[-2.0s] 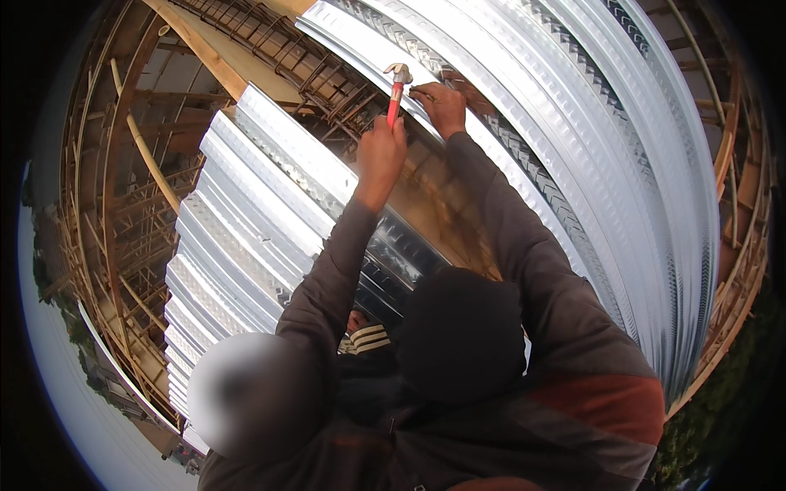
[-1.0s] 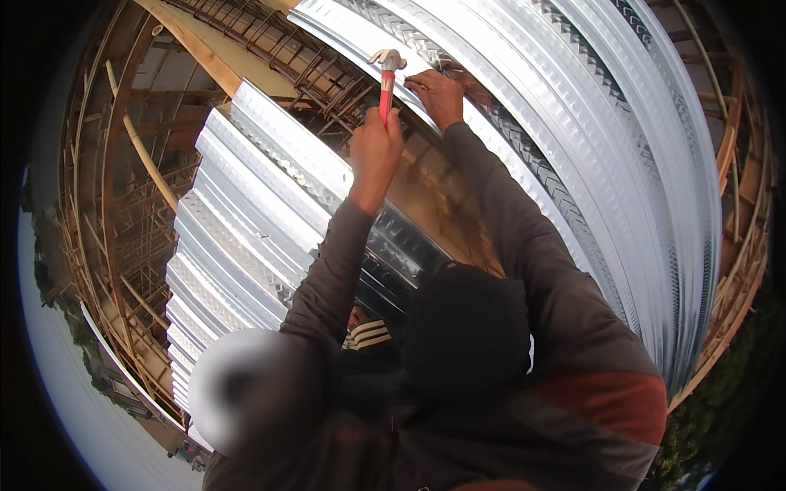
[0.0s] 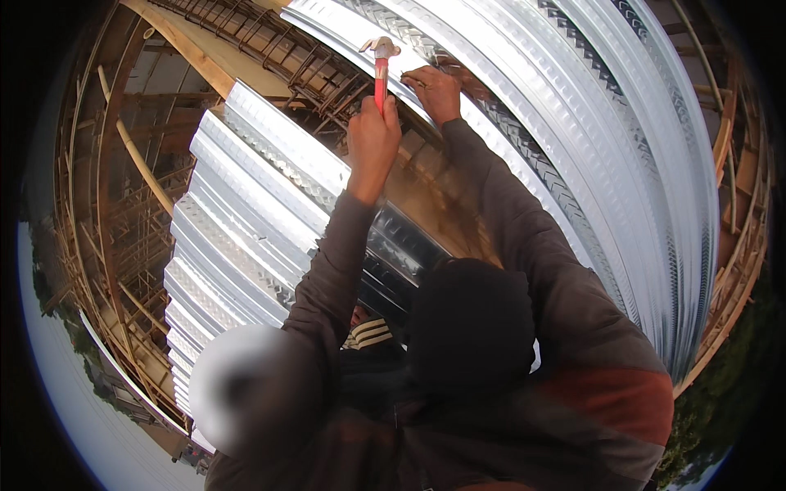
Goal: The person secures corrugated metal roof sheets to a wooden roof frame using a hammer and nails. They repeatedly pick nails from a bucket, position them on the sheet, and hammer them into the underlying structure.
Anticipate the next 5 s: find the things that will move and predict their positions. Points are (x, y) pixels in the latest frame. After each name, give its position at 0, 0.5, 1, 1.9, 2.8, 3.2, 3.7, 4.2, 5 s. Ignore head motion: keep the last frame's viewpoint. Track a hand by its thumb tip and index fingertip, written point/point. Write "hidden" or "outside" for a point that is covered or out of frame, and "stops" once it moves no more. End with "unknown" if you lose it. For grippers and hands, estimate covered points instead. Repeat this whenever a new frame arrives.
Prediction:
red-handled claw hammer: (381, 76) (344, 72) (382, 75) (392, 90) (373, 27) (384, 51) (373, 42) (373, 47) (391, 86)
small steel nail: (403, 77) (402, 77) (404, 77) (419, 73) stops
left hand: (390, 92)/(380, 102) (385, 87)/(374, 100) (391, 98)/(379, 106) (403, 113)/(390, 113) (388, 53)/(371, 66) (393, 79)/(373, 94) (392, 71)/(379, 82) (390, 70)/(379, 84) (390, 98)/(378, 112)
right hand: (404, 75)/(407, 70) (411, 82)/(404, 79) (413, 74)/(406, 71) (440, 132)/(443, 113) (440, 130)/(441, 110) stops

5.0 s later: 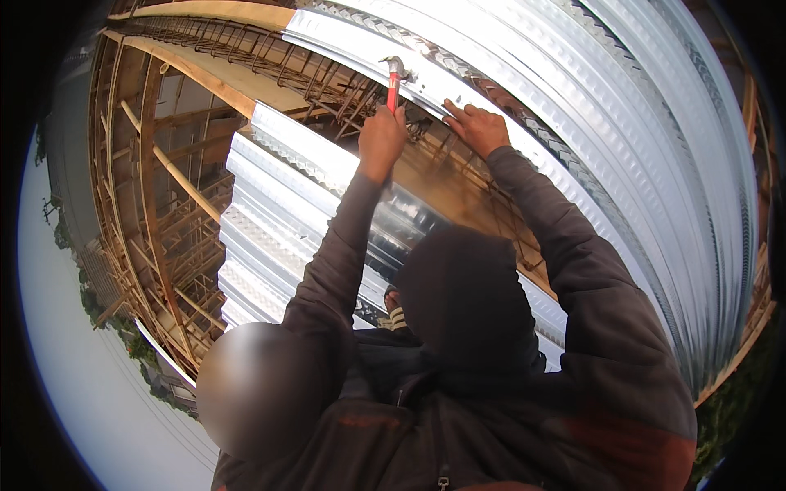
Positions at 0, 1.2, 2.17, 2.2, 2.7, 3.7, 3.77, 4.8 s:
red-handled claw hammer: (393, 90) (388, 84) (393, 91) (398, 80) (385, 107) (487, 175) (499, 177) (542, 186)
left hand: (393, 101)/(386, 114) (398, 96)/(403, 115) (404, 94)/(399, 104) (409, 84)/(404, 95) (404, 124)/(409, 137) (497, 204)/(494, 201) (500, 206)/(497, 204) (522, 207)/(516, 201)
right hand: (451, 120)/(447, 103) (453, 113)/(451, 94) (455, 118)/(453, 101) (458, 115)/(457, 99) (454, 113)/(454, 96) (501, 186)/(489, 186) (507, 189)/(495, 188) (561, 252)/(559, 233)

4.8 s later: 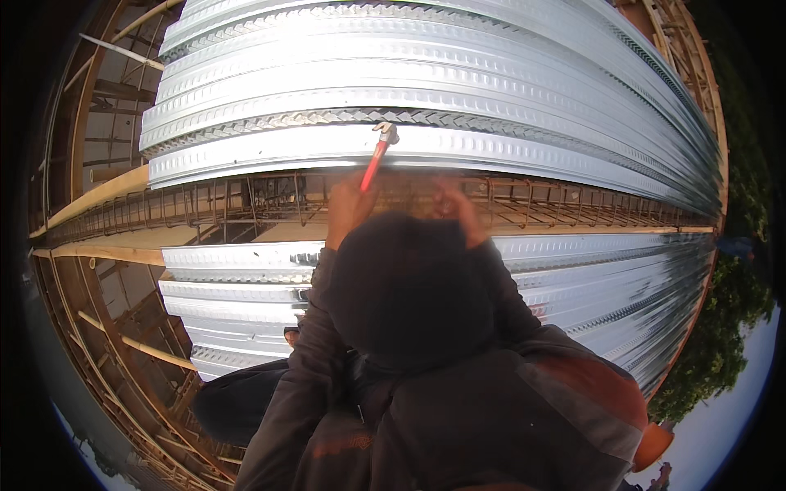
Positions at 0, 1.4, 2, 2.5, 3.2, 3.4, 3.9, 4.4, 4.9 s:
red-handled claw hammer: (377, 155) (446, 95) (491, 130) (501, 135) (594, 161) (633, 171) (623, 171) (613, 146) (614, 156)
small steel nail: hidden hidden hidden hidden hidden hidden hidden (592, 232) (604, 204)
left hand: (373, 184)/(369, 184) (419, 117)/(402, 122) (479, 136)/(470, 127) (483, 139)/(477, 135) (582, 157)/(599, 164) (624, 162)/(636, 170) (621, 169)/(621, 172) (620, 145)/(612, 139) (618, 155)/(613, 148)
right hand: (447, 191)/(434, 180) (399, 133)/(401, 128) (455, 213)/(452, 210) (578, 267)/(573, 261) (586, 252)/(585, 246) (581, 256)/(582, 249) (577, 259)/(578, 250) (589, 239)/(591, 235) (605, 209)/(601, 204)

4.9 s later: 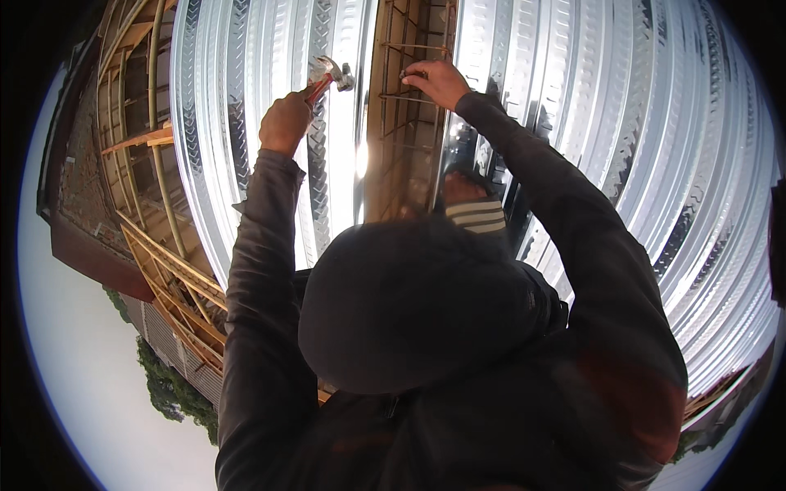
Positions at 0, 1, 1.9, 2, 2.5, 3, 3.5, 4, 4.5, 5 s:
red-handled claw hammer: (318, 88) (349, 96) (255, 58) (238, 53) (341, 96) (310, 91) (335, 105) (336, 95) (343, 99) (315, 100)
small steel nail: (402, 77) (333, 90) (332, 89) (332, 81) (320, 82) (321, 83) (325, 86) stops
left hand: (311, 96)/(310, 90) (377, 128)/(370, 135) (230, 56)/(232, 68) (250, 60)/(252, 71) (346, 126)/(341, 132) (321, 129)/(312, 130) (361, 126)/(362, 141) (365, 115)/(367, 125) (367, 117)/(368, 130) (344, 110)/(346, 119)
right hand: (406, 79)/(405, 74) (365, 78)/(363, 76) (367, 78)/(364, 77) (373, 75)/(369, 74) (375, 79)/(369, 78) (373, 78)/(366, 79) stops

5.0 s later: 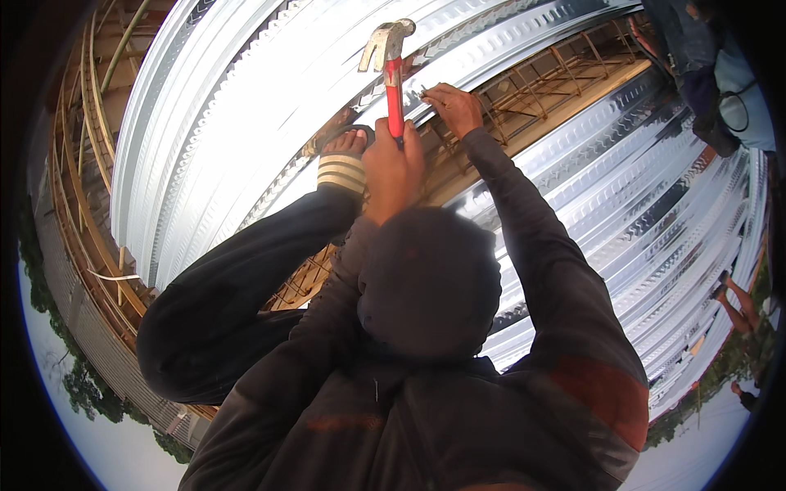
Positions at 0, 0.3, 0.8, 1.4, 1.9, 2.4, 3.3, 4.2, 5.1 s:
red-handled claw hammer: (393, 86) (382, 82) (408, 113) (414, 109) (395, 90) (407, 94) (349, 53) (391, 98) (405, 107)
left hand: (412, 125)/(398, 128) (407, 125)/(397, 131) (415, 144)/(406, 151) (422, 144)/(413, 153) (417, 133)/(406, 140) (416, 136)/(404, 141) (405, 87)/(395, 102) (409, 130)/(399, 132) (413, 138)/(401, 138)
right hand: (428, 96)/(427, 91) (426, 99)/(426, 94) (429, 99)/(427, 94) (429, 98)/(431, 94) (427, 98)/(425, 94) (431, 98)/(426, 94) (491, 176)/(494, 170) (487, 187)/(489, 178) (495, 187)/(497, 174)

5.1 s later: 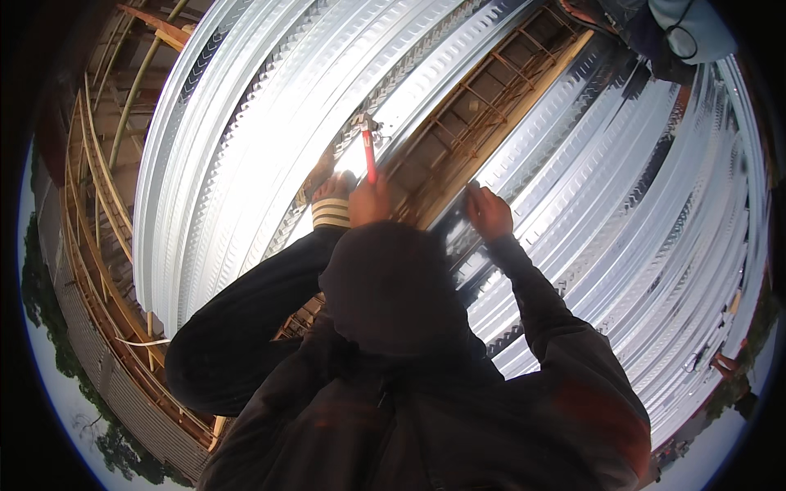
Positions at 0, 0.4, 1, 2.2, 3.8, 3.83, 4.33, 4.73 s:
red-handled claw hammer: (368, 147) (361, 142) (472, 121) (303, 70) (203, 101) (203, 96) (203, 87) (206, 83)
left hand: (382, 173)/(373, 177) (391, 160)/(381, 161) (449, 152)/(439, 155) (309, 96)/(312, 102) (197, 111)/(201, 108) (197, 108)/(201, 107) (200, 94)/(204, 97) (208, 91)/(212, 96)
right hand: (472, 200)/(470, 186) (460, 197)/(457, 177) (454, 158)/(468, 130) (328, 97)/(333, 96) (317, 82)/(320, 81) (322, 82)/(325, 81) (330, 78)/(334, 78) (226, 20)/(233, 23)

